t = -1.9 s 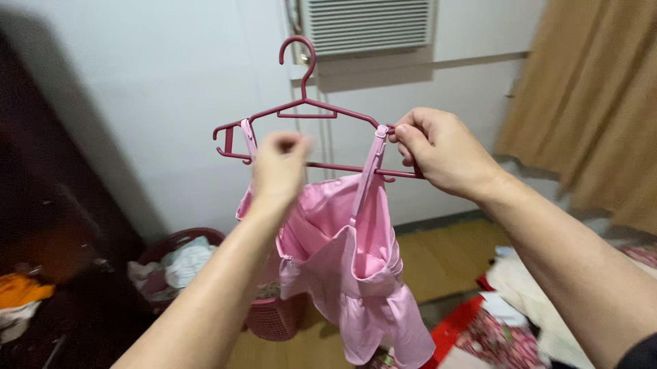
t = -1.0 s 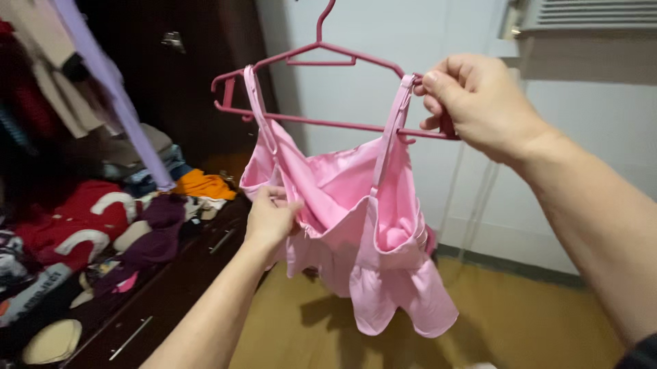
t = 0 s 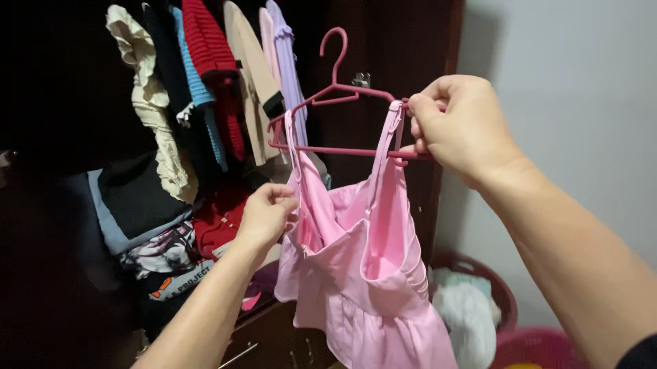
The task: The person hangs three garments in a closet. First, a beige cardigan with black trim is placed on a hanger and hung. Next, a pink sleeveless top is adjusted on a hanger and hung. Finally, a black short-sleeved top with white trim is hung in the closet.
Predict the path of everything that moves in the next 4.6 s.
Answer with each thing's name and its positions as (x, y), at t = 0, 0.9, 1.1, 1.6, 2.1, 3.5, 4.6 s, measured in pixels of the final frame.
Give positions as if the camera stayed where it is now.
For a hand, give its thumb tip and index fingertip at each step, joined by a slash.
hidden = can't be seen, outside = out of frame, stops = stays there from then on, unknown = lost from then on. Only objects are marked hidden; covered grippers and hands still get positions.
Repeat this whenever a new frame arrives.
pink sleeveless top on pink hanger: (354, 251) (348, 176) (345, 160) (329, 144) (322, 141) (310, 135) (263, 109)
beige cardigan with black trim: (257, 87) (257, 87) (257, 87) (257, 87) (257, 87) (248, 127) (231, 111)
left hand: (296, 200)/(293, 192) (290, 21)/(278, 21) outside (269, 15)/(231, 4) outside/(255, 2) (225, 12)/(223, 21) outside
right hand: (414, 101)/(412, 116) (390, 1)/(391, 22) outside outside/(370, 7) outside/(353, 4) outside outside

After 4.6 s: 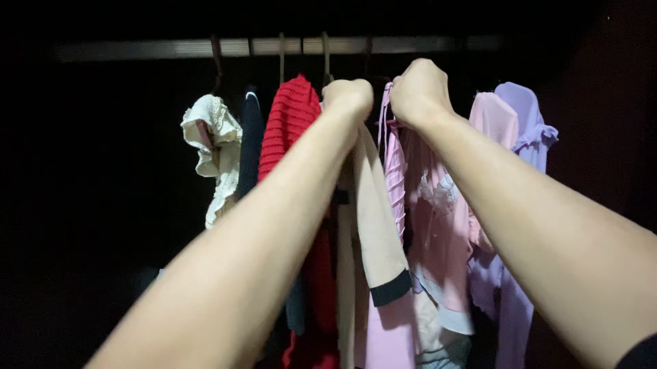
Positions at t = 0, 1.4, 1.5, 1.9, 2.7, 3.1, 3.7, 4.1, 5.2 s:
pink sleeveless top on pink hanger: (396, 210) (411, 163) (411, 163) (411, 163) (411, 163) (411, 163) hidden hidden hidden
beige cardigan with black trim: (370, 225) (400, 178) (400, 178) (400, 178) (400, 178) (400, 178) hidden hidden hidden
left hand: (357, 91)/(341, 99) (409, 234)/(393, 211) (405, 241)/(378, 215) (405, 219)/(400, 211) (488, 204)/(504, 213) (630, 234)/(653, 261) outside outside unknown
right hand: (396, 79)/(404, 89) (423, 185)/(421, 193) (424, 191)/(422, 199) (438, 197)/(426, 204) (595, 223)/(565, 231) outside outside outside unknown

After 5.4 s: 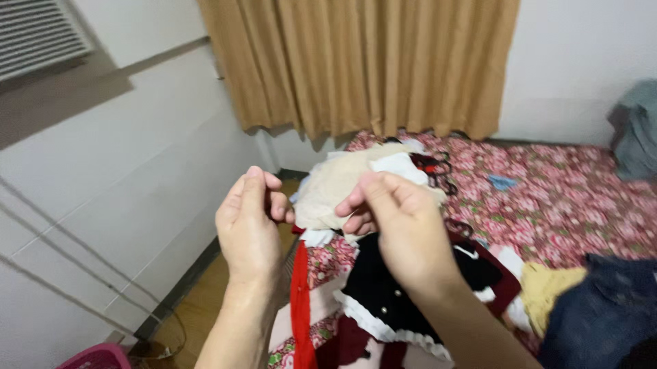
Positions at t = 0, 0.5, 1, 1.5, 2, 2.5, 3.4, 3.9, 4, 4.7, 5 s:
black white-trimmed top on black hanger: (390, 292) (390, 292) (390, 292) (432, 254) (410, 255) (417, 250) (508, 128) (443, 123) (437, 122) (440, 121) (433, 125)
left hand: (251, 167)/(276, 186) (340, 157)/(355, 173) (410, 166)/(415, 172) (447, 199)/(447, 202) (448, 243)/(442, 239) (456, 245)/(449, 243) (469, 78)/(453, 66) outside outside outside (422, 6)/(410, 7)
right hand: (369, 175)/(354, 200) (443, 188)/(426, 210) (539, 178)/(526, 188) (503, 237)/(502, 240) (486, 247)/(501, 247) (493, 225)/(493, 224) (649, 35)/(627, 36) (572, 50)/(594, 39) (542, 68)/(551, 64) (509, 71)/(498, 87) (505, 106)/(492, 121)

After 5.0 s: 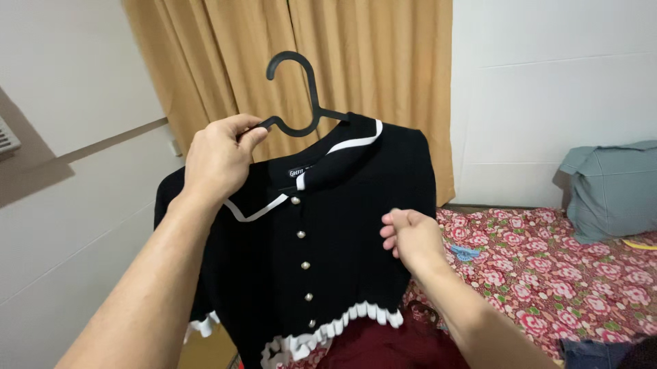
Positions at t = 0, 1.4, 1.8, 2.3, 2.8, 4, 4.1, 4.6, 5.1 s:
black white-trimmed top on black hanger: (308, 236) (298, 224) (299, 240) (290, 237) (320, 235) (296, 226) (317, 226) (342, 211) (324, 216)
left hand: (265, 130)/(262, 127) (240, 136)/(241, 136) (247, 151)/(244, 145) (380, 190)/(366, 170) (368, 182)/(360, 173) (357, 186)/(351, 167) (391, 204)/(401, 200) (354, 182)/(365, 187) (381, 181)/(366, 178)
right hand: (393, 209)/(384, 222) (387, 147)/(373, 144) (397, 130)/(371, 136) (391, 149)/(395, 159) (399, 153)/(399, 157) (391, 157)/(396, 170) (407, 161)/(408, 162) (420, 154)/(423, 142) (412, 154)/(408, 144)

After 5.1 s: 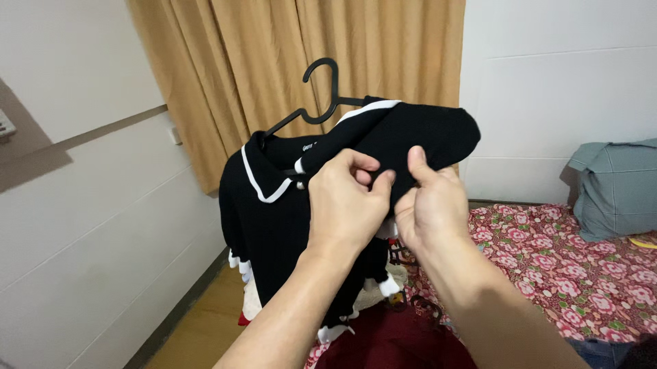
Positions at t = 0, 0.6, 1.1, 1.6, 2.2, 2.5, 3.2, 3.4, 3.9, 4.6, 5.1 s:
black white-trimmed top on black hanger: (328, 210) (331, 204) (324, 209) (330, 208) (340, 232) (339, 240) (329, 241) (325, 247) (330, 239) (341, 240) (338, 229)
left hand: (387, 174)/(371, 171) (365, 181)/(360, 179) (378, 179)/(372, 172) (375, 180)/(369, 180) (290, 132)/(286, 135) (305, 134)/(301, 143) (318, 122)/(313, 129) (314, 126)/(308, 138) (307, 123)/(299, 132) (294, 118)/(294, 137) (289, 114)/(289, 135)
right hand: (418, 147)/(414, 136) (412, 151)/(405, 141) (418, 150)/(409, 141) (423, 150)/(423, 136) (443, 143)/(429, 127) (439, 166)/(425, 156) (395, 169)/(392, 169) (403, 169)/(386, 162) (384, 207)/(378, 204) (381, 171)/(361, 170) (369, 202)/(368, 196)

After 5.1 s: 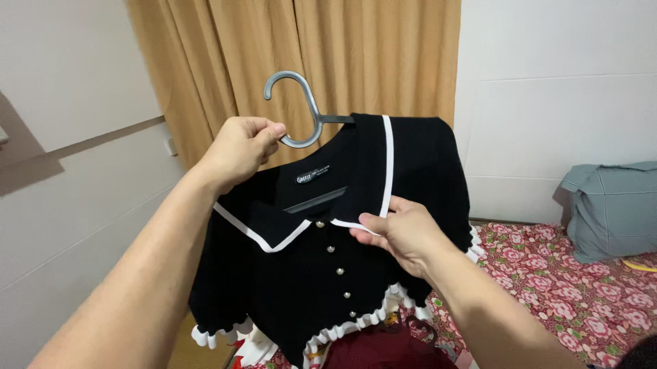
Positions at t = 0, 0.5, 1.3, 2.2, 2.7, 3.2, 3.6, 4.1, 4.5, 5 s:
black white-trimmed top on black hanger: (328, 241) (334, 271) (353, 262) (358, 275) (361, 259) (347, 260) (357, 256) (356, 267) (339, 261) (324, 262)
left hand: (282, 127)/(282, 147) (332, 164)/(326, 174) (275, 156)/(280, 149) (271, 210)/(277, 219) (268, 220)/(262, 186) (233, 181)/(244, 185) (251, 171)/(249, 159) (263, 178)/(261, 180) (293, 166)/(286, 159) (285, 161)/(280, 157)
right hand: (360, 215)/(359, 209) (357, 167)/(362, 157) (368, 184)/(373, 189) (388, 166)/(390, 175) (392, 157)/(392, 166) (389, 157)/(389, 167) (394, 148)/(395, 161) (389, 155)/(389, 166) (403, 124)/(408, 133) (389, 155)/(404, 162)

